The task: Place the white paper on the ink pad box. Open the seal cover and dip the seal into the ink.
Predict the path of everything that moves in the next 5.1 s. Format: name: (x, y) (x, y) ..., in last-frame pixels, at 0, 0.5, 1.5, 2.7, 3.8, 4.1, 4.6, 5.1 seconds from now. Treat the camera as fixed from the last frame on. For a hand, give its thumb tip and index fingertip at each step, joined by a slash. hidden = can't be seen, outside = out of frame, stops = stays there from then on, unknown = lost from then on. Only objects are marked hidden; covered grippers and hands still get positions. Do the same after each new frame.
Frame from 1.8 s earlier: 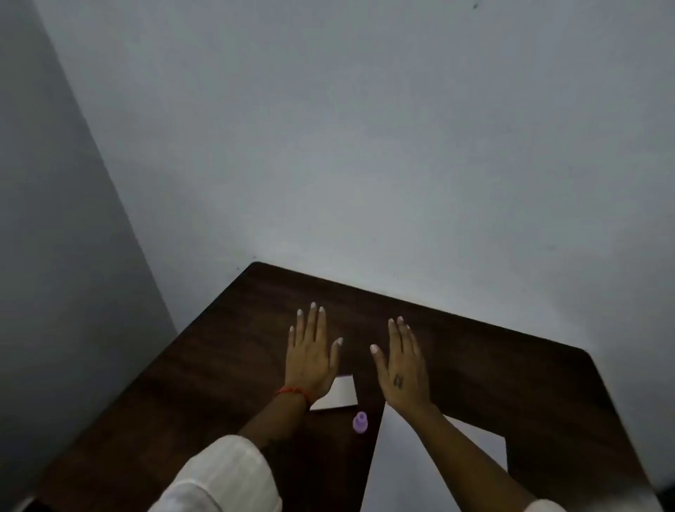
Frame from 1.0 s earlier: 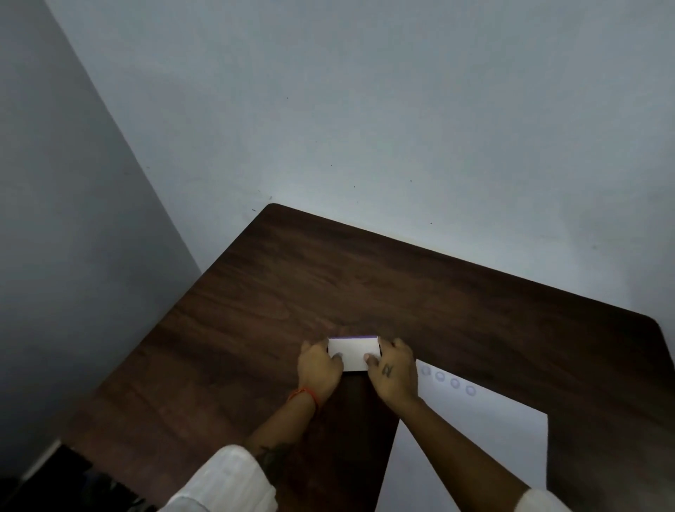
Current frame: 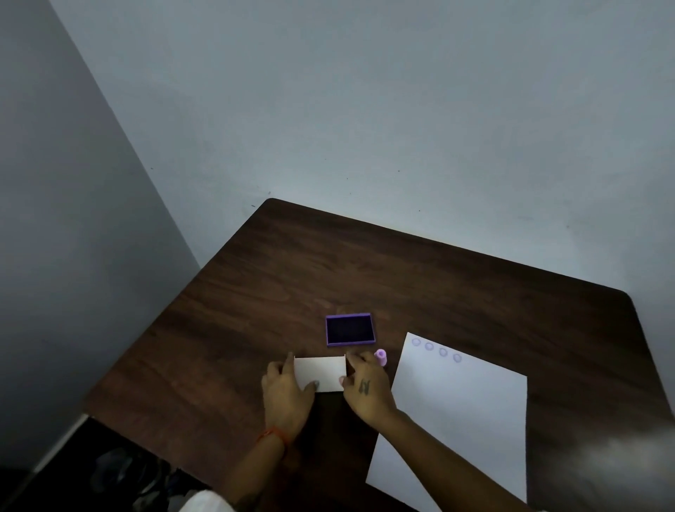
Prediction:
small purple seal stamp: (381, 356) (382, 355) (392, 349) (403, 328) (340, 334) (339, 335) (342, 324) (336, 328)
left hand: (315, 378)/(288, 350) (380, 360)/(379, 336) (388, 357)/(385, 345) (377, 367)/(378, 354) (337, 340)/(329, 303) stops
right hand: (339, 375)/(344, 350) (374, 350)/(379, 336) (385, 345)/(385, 339) (407, 336)/(400, 327) (341, 334)/(333, 324) (340, 342)/(334, 327) (341, 319)/(338, 315) (339, 328)/(326, 309)

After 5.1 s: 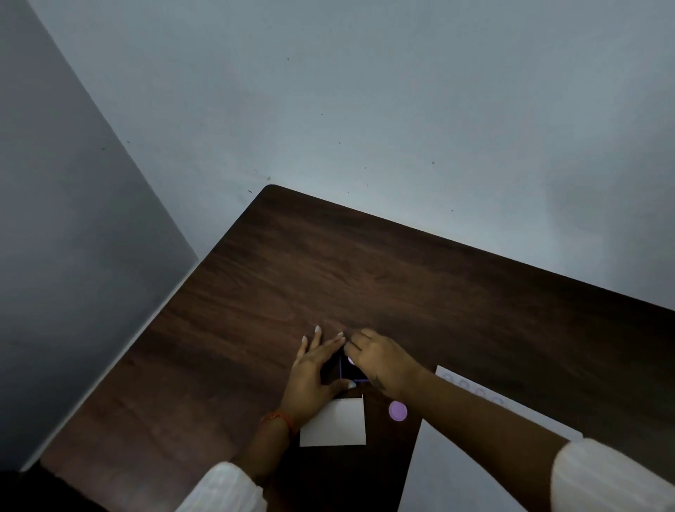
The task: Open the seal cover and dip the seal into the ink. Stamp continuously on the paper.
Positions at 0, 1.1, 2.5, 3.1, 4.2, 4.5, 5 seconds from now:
small purple seal stamp: (351, 360) (359, 358) (440, 378) (543, 430) (518, 413) (513, 411) (512, 412)
left hand: (351, 376)/(342, 329) (352, 376)/(341, 329) (353, 381)/(340, 326) (460, 418)/(460, 366) (466, 428)/(454, 362) stops
right hand: (355, 361)/(339, 335) (363, 349)/(360, 353) (441, 387)/(434, 372) (547, 443)/(528, 418) (513, 407)/(515, 399) (510, 411)/(512, 394) (508, 412)/(509, 392)

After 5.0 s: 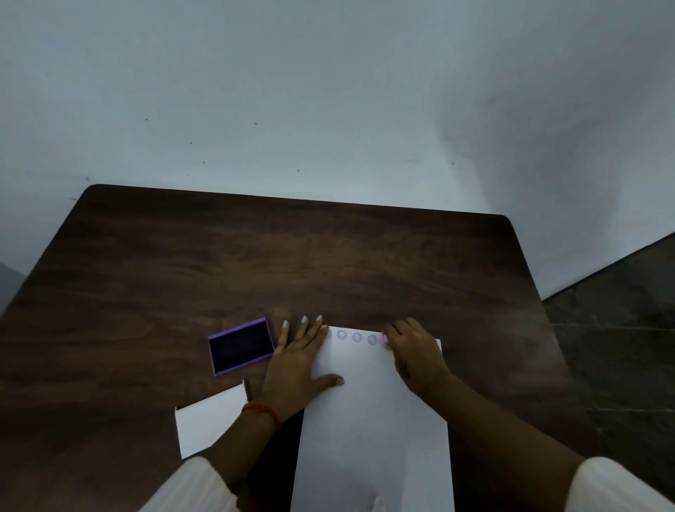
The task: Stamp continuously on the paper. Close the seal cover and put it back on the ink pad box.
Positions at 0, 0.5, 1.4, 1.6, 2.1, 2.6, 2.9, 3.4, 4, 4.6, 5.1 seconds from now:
small white paper card: (211, 419) (211, 419) (211, 419) (211, 419) (211, 419) (211, 419) (211, 419) (211, 419) (211, 419) (216, 419) (226, 361)
small purple seal stamp: (384, 341) (407, 325) (380, 392) (349, 395) (318, 404) (315, 409) (312, 410) (303, 396) (288, 378) stops
round purple seal cap: hidden hidden (281, 382) (291, 390) (303, 405) (298, 417) (295, 419) (288, 409) (288, 383) stops
left hand: (344, 370)/(326, 315) (329, 359)/(309, 309) (288, 385)/(283, 372) (297, 390)/(295, 381) (309, 415)/(310, 385) (311, 417)/(310, 402) (307, 421)/(307, 408) (295, 412)/(297, 394) (269, 396)/(257, 357) (205, 423)/(166, 408) (210, 371)/(178, 348)
right hand: (380, 343)/(380, 325) (405, 326)/(401, 321) (379, 396)/(370, 384) (345, 391)/(347, 388) (302, 400)/(308, 391) (305, 410)/(313, 390) (303, 410)/(308, 392) (289, 399)/(297, 389) (279, 367)/(287, 381) (224, 429)/(242, 384) (243, 364)/(259, 322)

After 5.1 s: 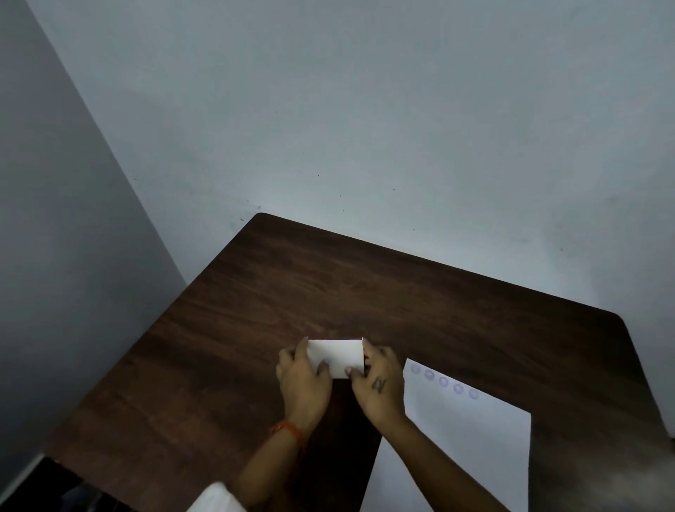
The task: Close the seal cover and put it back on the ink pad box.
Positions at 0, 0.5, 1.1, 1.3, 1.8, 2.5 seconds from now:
small white paper card: (335, 358) (347, 362) (343, 367) (342, 365) (343, 358) (349, 358)
left hand: (324, 360)/(303, 336) (332, 370)/(320, 344) (322, 370)/(317, 349) (321, 366)/(316, 349) (322, 357)/(313, 351) (341, 320)/(327, 298)
right hand: (348, 365)/(365, 336) (359, 366)/(374, 343) (357, 373)/(367, 349) (356, 374)/(366, 349) (356, 363)/(368, 339) (368, 318)/(388, 294)

